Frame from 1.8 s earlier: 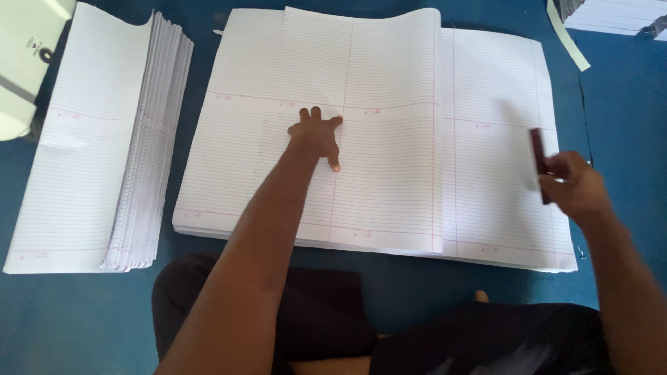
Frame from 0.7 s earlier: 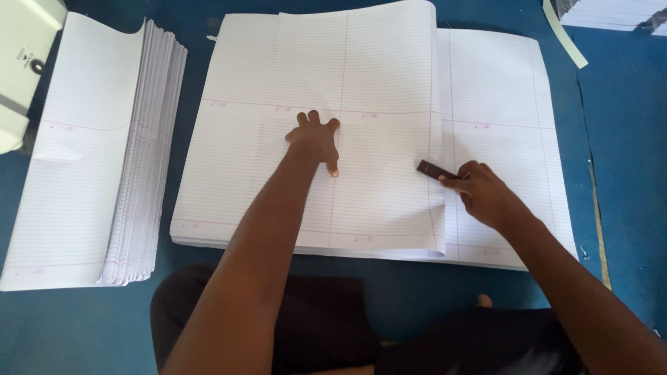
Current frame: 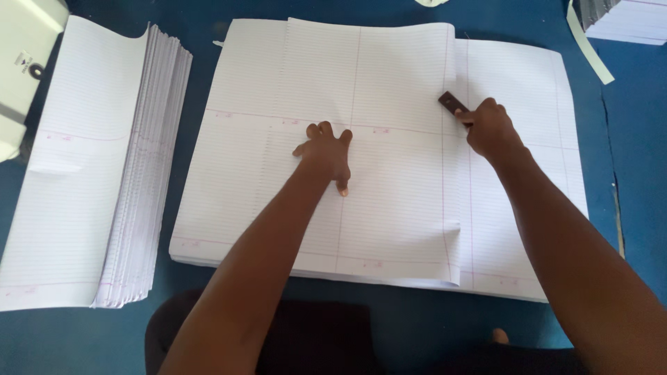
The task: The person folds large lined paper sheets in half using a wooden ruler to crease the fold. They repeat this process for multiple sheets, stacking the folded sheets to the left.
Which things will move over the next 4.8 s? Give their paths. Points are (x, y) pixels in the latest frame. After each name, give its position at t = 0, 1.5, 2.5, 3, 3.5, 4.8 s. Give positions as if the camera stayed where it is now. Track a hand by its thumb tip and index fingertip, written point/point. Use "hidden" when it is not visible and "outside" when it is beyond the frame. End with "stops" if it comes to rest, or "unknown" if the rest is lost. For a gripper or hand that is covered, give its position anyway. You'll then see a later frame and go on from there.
dark brown wooden ruler: (461, 111) (455, 67) (449, 181) (443, 255) (440, 291) (529, 201)
left hand: (343, 194)/(343, 138) (345, 190)/(345, 133) (343, 197)/(344, 140) (342, 190)/(337, 154) (343, 196)/(333, 162) (266, 158)/(255, 158)
right hand: (464, 126)/(457, 116) (472, 83)/(457, 62) (476, 192)/(452, 174) (477, 267)/(445, 242) (475, 300)/(441, 276) (532, 209)/(533, 200)

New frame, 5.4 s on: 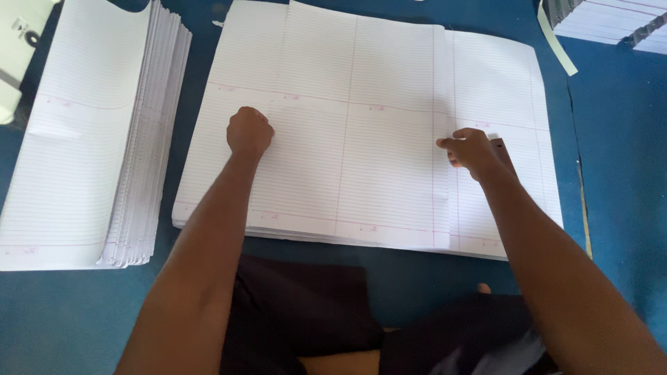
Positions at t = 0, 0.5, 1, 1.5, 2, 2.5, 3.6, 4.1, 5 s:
large folded lined paper sheet: (352, 125) (361, 123) (348, 119) (345, 121) (335, 121) (329, 119) stops
left hand: (269, 129)/(265, 124) (286, 129)/(284, 123) (288, 131)/(286, 122) (286, 129)/(286, 126) (287, 126)/(286, 124) (294, 131)/(284, 127) (290, 126)/(285, 125) stops
right hand: (436, 140)/(452, 137) (430, 110)/(433, 118) (376, 117)/(397, 113) (375, 141)/(398, 110) (345, 134)/(367, 101) (331, 134)/(353, 105) (326, 134)/(351, 105) stops

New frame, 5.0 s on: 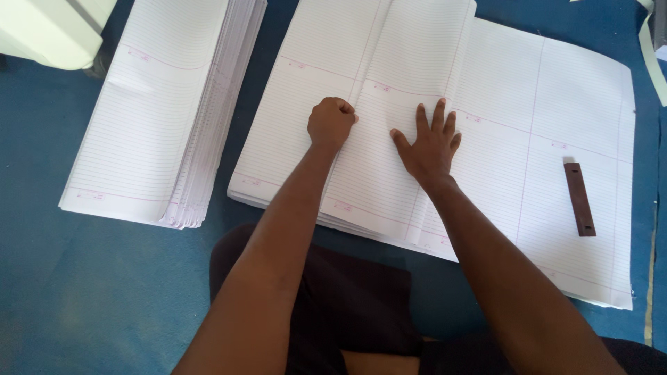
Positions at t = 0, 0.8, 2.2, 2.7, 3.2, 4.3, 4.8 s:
dark brown wooden ruler: (579, 199) (579, 199) (429, 140) (436, 144) (448, 98) (462, 18) (464, 10)
left hand: (357, 118)/(352, 117) (366, 120)/(368, 116) (375, 156)/(382, 103) (375, 157)/(382, 98) stops
right hand: (392, 134)/(423, 106) (491, 139)/(512, 119) (452, 152)/(421, 134) (456, 163)/(432, 145) (464, 118)/(444, 100) (472, 39)/(459, 20) (475, 32)/(464, 10)

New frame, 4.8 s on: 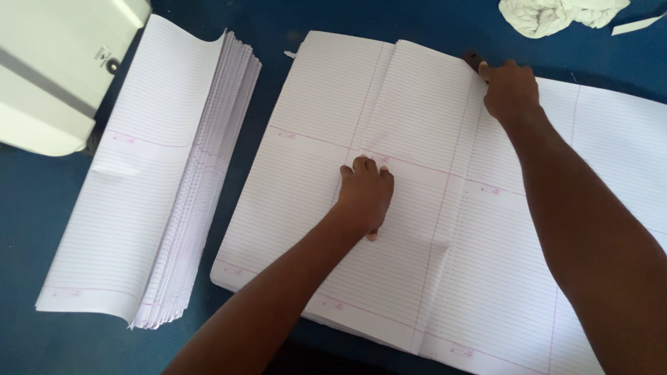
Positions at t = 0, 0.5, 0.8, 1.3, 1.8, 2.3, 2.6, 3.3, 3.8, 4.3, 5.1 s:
dark brown wooden ruler: (477, 65) (476, 107) (469, 141) (444, 211) (425, 285) (412, 361) outside (476, 367) outside outside outside
large folded lined paper sheet: (409, 190) (407, 189) (410, 191) (407, 196) (408, 198) (411, 203) (410, 206) (405, 209) (407, 207) (408, 206) (413, 210)
left hand: (370, 237)/(379, 169) (370, 239)/(381, 171) (369, 242)/(379, 175) (369, 246)/(374, 188) (367, 243)/(367, 219) (368, 233)/(369, 222) (369, 245)/(367, 234) (365, 251)/(363, 245) (365, 250)/(364, 244) (371, 246)/(365, 240) (456, 280)/(432, 238)
right hand: (492, 87)/(478, 63) (497, 131)/(477, 104) (495, 162)/(470, 135) (474, 224)/(443, 199) (460, 299)/(425, 269) (450, 373)/(413, 341) outside/(410, 361) (498, 370)/(469, 349) outside outside outside

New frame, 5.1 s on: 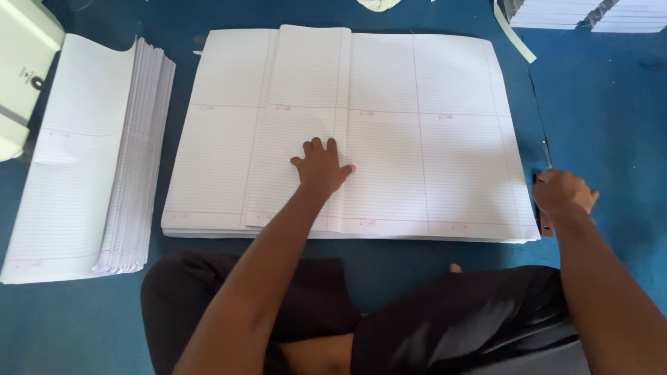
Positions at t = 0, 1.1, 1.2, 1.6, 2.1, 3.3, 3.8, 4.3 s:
large folded lined paper sheet: (306, 125) (322, 112) (327, 107) (359, 110) (338, 127) (272, 105) (174, 101) (81, 139)
left hand: (350, 167)/(328, 146) (333, 113)/(328, 103) (337, 101)/(334, 92) (333, 90)/(344, 76) (307, 132)/(310, 131) (237, 103)/(220, 85) (125, 92)/(100, 74) (24, 127)/outside
right hand: (536, 187)/(540, 177) (421, 157)/(423, 143) (401, 151)/(405, 138) (383, 129)/(373, 147) (360, 159)/(371, 163) (279, 132)/(297, 123) (172, 132)/(194, 117) (70, 168)/(92, 144)

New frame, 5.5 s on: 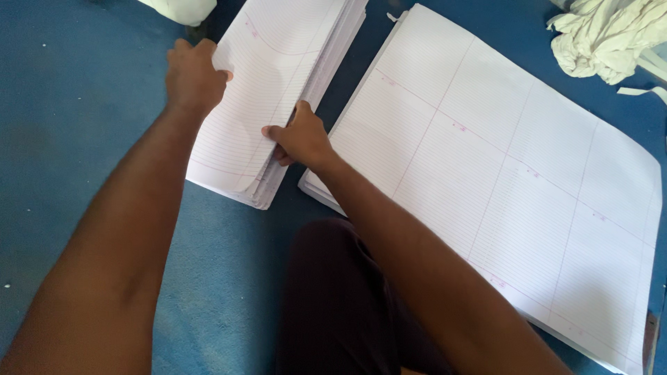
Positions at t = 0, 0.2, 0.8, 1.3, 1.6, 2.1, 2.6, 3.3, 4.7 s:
large folded lined paper sheet: (261, 78) (261, 80) (262, 85) (250, 69) (250, 69) (250, 69) (250, 69) (250, 69) hidden
left hand: (233, 72)/(212, 41) (232, 71)/(209, 39) (232, 70)/(212, 47) (331, 73)/(336, 49) (396, 141)/(400, 118) (426, 207)/(409, 164) (419, 207)/(414, 175) (461, 208)/(460, 199) (594, 319)/(579, 283)
right hand: (266, 128)/(290, 114) (265, 131)/(305, 109) (267, 139)/(312, 123) (361, 123)/(385, 99) (424, 164)/(434, 153) (513, 243)/(514, 238) (603, 308)/(605, 303) (624, 335)/(640, 347) outside

